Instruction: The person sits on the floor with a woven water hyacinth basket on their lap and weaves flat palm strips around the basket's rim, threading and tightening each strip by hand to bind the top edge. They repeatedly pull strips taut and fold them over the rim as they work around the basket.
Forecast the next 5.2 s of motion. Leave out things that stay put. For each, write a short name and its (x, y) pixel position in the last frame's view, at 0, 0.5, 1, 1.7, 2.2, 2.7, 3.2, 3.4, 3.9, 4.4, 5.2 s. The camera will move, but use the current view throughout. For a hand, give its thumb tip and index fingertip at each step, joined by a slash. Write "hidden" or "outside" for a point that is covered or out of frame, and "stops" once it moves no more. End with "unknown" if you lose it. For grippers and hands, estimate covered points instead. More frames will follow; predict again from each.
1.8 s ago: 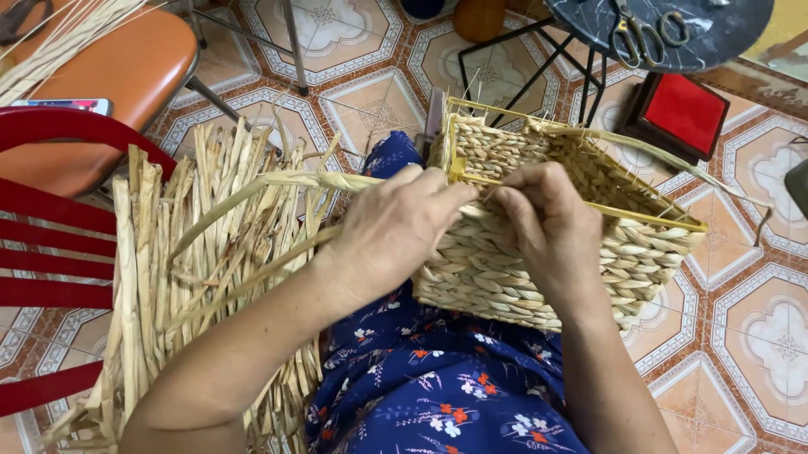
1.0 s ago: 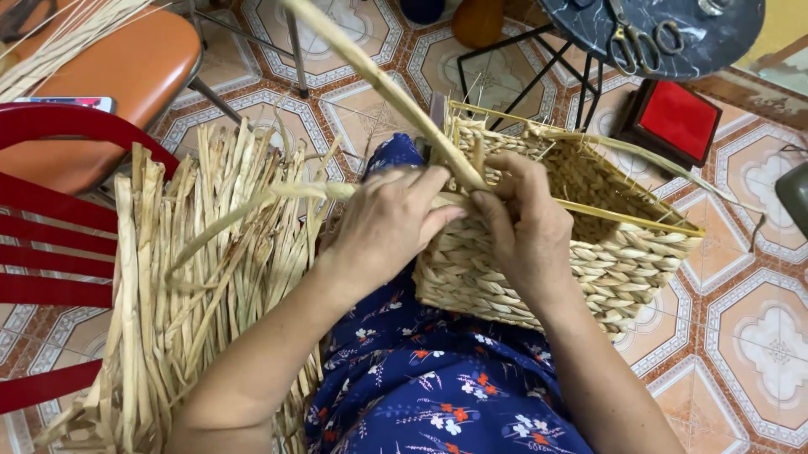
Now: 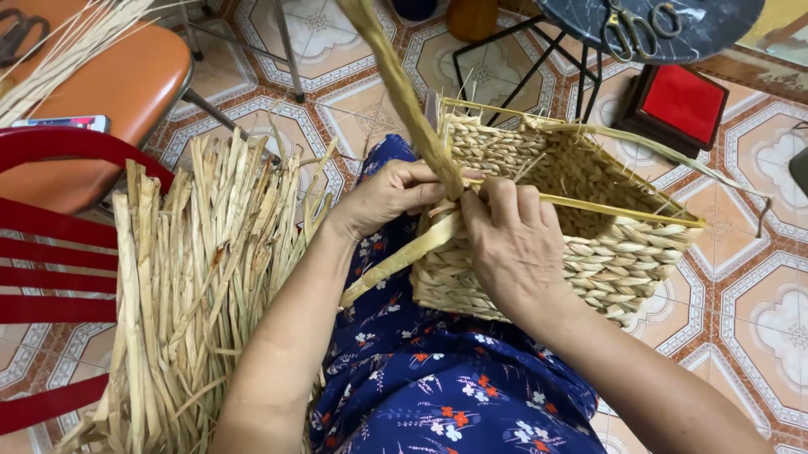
woven water hyacinth basket: (553, 221) (544, 223) (539, 232) (537, 236) (537, 236) (544, 231) (540, 229) (536, 227) (536, 228) (549, 229) (500, 224)
flat dried weaving strip: (401, 95) (492, 248) (596, 225) (530, 214) (447, 209) (332, 179) (306, 177) (279, 174) (280, 176) (366, 210) (513, 307)
flat dried weaving strip: (394, 262) (409, 306) (409, 306) (409, 306) (409, 306) (409, 306) (409, 306) (405, 247) (266, 246) (239, 234) (521, 248)
left hand: (445, 191)/(466, 184) (429, 180)/(438, 183) (395, 182)/(401, 185) (415, 199)/(414, 185) (407, 218)/(401, 195) (267, 147)/(269, 138) (291, 229)/(302, 229) (430, 265)/(389, 188) (411, 208)/(410, 183) (419, 214)/(431, 201) (377, 150)/(375, 137)
right hand: (481, 225)/(468, 183) (579, 220)/(564, 210) (623, 249)/(609, 248) (610, 254)/(599, 250) (607, 258)/(594, 259) (510, 234)/(507, 201) (436, 198)/(418, 157) (436, 197)/(422, 161) (434, 198)/(420, 167) (420, 211)/(435, 186) (671, 254)/(673, 242)

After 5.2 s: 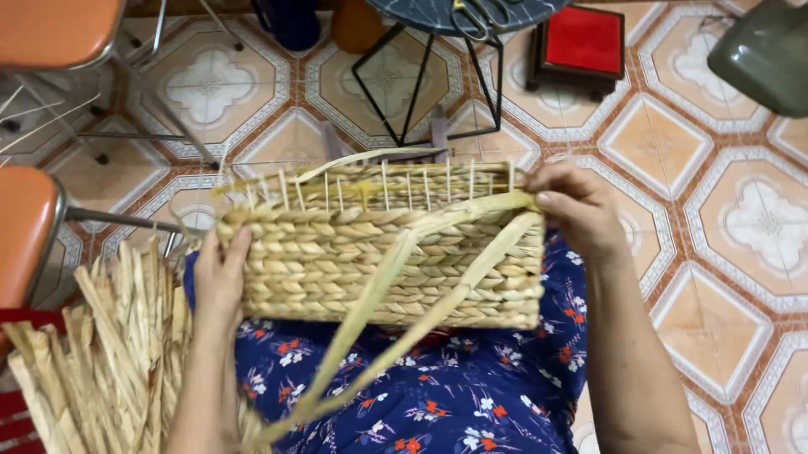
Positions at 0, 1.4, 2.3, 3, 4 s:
woven water hyacinth basket: (385, 246) (363, 239) stops
flat dried weaving strip: (436, 315) (447, 310) (455, 334) (342, 215) (334, 196)
flat dried weaving strip: (376, 288) (354, 229) (345, 268) (350, 270) (453, 227)
left hand: (245, 232)/(242, 217) (481, 201)/(486, 180) (494, 244)/(452, 227) (446, 200)/(461, 192) (448, 212)/(437, 191)
right hand: (547, 198)/(545, 186) (503, 196)/(505, 188) (494, 193)/(497, 190) (475, 209)/(476, 197) (483, 209)/(473, 193)

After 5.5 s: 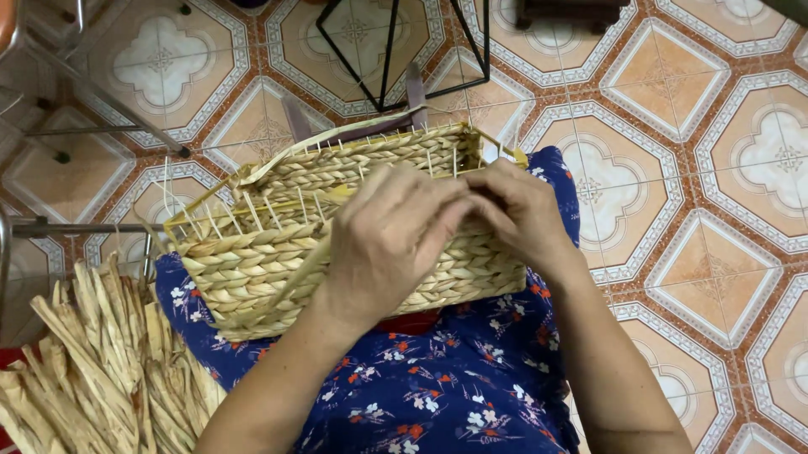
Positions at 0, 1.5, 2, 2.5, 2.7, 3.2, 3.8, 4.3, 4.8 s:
flat dried weaving strip: (309, 265) (306, 230) (370, 227) (411, 232) (426, 233) (380, 281) (372, 209) (342, 79) (213, 248)
flat dried weaving strip: hidden (425, 224) (395, 246) (373, 109) (489, 84) (380, 207) (244, 241) (295, 232) (300, 304)
left hand: (458, 200)/(447, 177) (430, 256)/(417, 221) (376, 270)/(372, 274) (417, 188)/(426, 161) (444, 195)/(451, 189) (365, 206)/(374, 196) (359, 196)/(364, 177) (406, 193)/(400, 174) (403, 223)/(394, 196)
right hand: (462, 205)/(463, 183) (464, 177)/(471, 168) (514, 164)/(496, 168) (457, 185)/(452, 173) (469, 180)/(462, 174) (450, 179)/(450, 178) (424, 212)/(421, 193) (443, 186)/(441, 165) (429, 205)/(416, 189)

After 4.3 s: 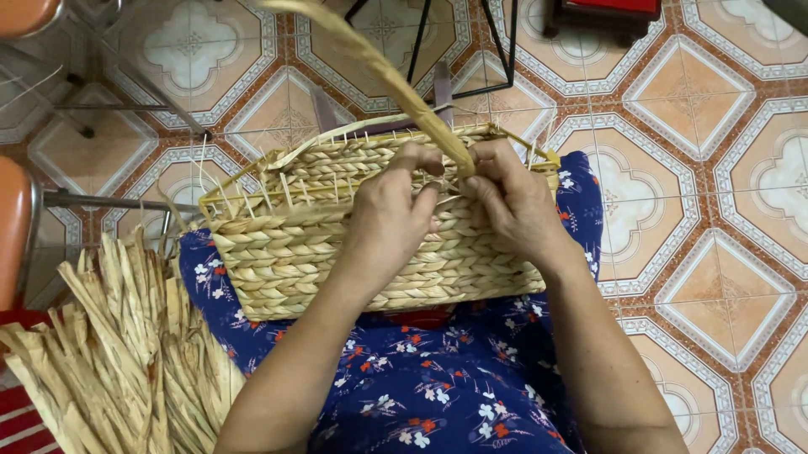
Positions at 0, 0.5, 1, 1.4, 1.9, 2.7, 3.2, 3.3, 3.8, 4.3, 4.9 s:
flat dried weaving strip: (379, 66) (240, 224) (290, 242) (335, 247) (310, 271) (265, 313) (228, 260) (227, 211) (364, 91) (230, 241) (277, 210)
flat dried weaving strip: (322, 214) (323, 285) (428, 213) (374, 168) (362, 166) (320, 207) (240, 221) (240, 221) (298, 219) (382, 231) (374, 219)
left hand: (433, 185)/(429, 166) (429, 214)/(423, 187) (411, 231)/(412, 206) (325, 140)/(372, 136) (436, 210)/(440, 207) (393, 237)/(401, 189) (383, 210)/(370, 191) (407, 227)/(386, 215) (418, 213)/(420, 204) (369, 216)/(353, 199) (362, 239)/(352, 220)
right hand: (470, 181)/(470, 160) (454, 199)/(443, 182) (473, 172)/(471, 166) (435, 192)/(436, 175) (446, 178)/(443, 167) (481, 157)/(457, 159) (419, 200)/(419, 184) (424, 190)/(424, 178) (435, 179)/(429, 171) (416, 184)/(418, 180) (398, 212)/(389, 186)

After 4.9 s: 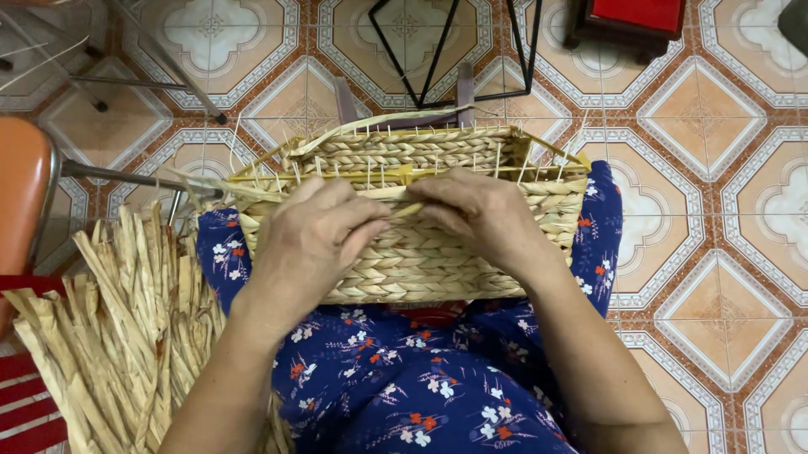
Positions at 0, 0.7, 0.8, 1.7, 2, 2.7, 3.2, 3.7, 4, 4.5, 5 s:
flat dried weaving strip: (303, 194) (389, 259) (390, 257) (417, 217) (415, 220) (376, 290) stops
flat dried weaving strip: (401, 212) (402, 159) (406, 162) (410, 183) (406, 189) (398, 188) (400, 189) (396, 187) (394, 189) (373, 202) (368, 201)
left hand: (387, 231)/(380, 211) (405, 219)/(397, 206) (404, 200)/(394, 179) (419, 199)/(412, 181) (413, 201)/(407, 186) (396, 203)/(390, 184) (398, 202)/(386, 187) (396, 192)/(388, 188) (396, 197)/(385, 182) (353, 207)/(357, 209) (338, 198)/(337, 206)
right hand: (424, 207)/(418, 181) (419, 209)/(422, 183) (419, 215)/(422, 183) (422, 189)/(417, 193) (418, 183)/(414, 187) (421, 178)/(422, 176) (417, 181)/(419, 181) (406, 182)/(404, 187) (410, 181)/(406, 186) (403, 152)/(396, 150) (438, 211)/(432, 192)

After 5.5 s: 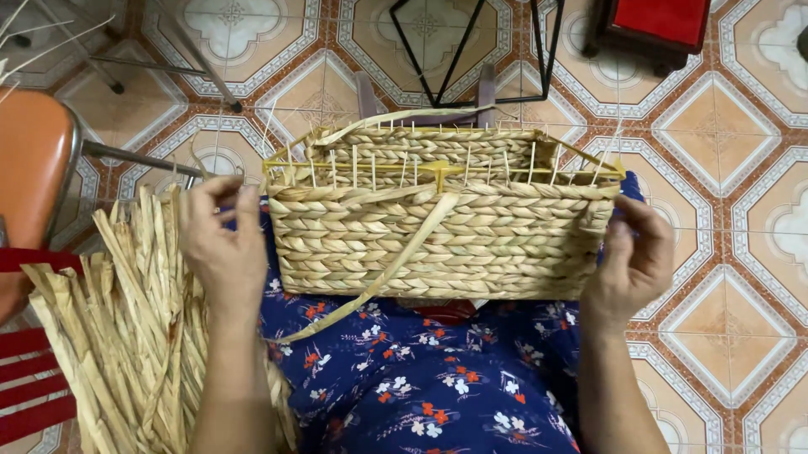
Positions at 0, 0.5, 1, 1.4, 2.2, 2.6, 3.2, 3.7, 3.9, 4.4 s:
woven water hyacinth basket: (442, 212) (441, 213) (481, 206) (484, 204) (458, 214) (452, 215) (464, 207) (462, 207) (463, 208) (473, 211)
long dried hyacinth strip: hidden hidden hidden (144, 364) (90, 324) (288, 308) (267, 290) (324, 288) (327, 289) (344, 298)
left hand: (262, 191)/(252, 193) (281, 235)/(273, 205) (295, 241)/(283, 215) (133, 280)/(117, 279) outside (406, 277)/(414, 246) (396, 194)/(402, 168) (452, 210)/(442, 200) (452, 204)/(440, 199) (458, 190)/(445, 191)
right hand: (622, 222)/(628, 206) (616, 221)/(604, 197) (630, 234)/(612, 217) (640, 235)/(623, 227) (620, 221)/(619, 199) (550, 272)/(574, 224) (510, 203)/(511, 194) (473, 193)/(485, 185) stops

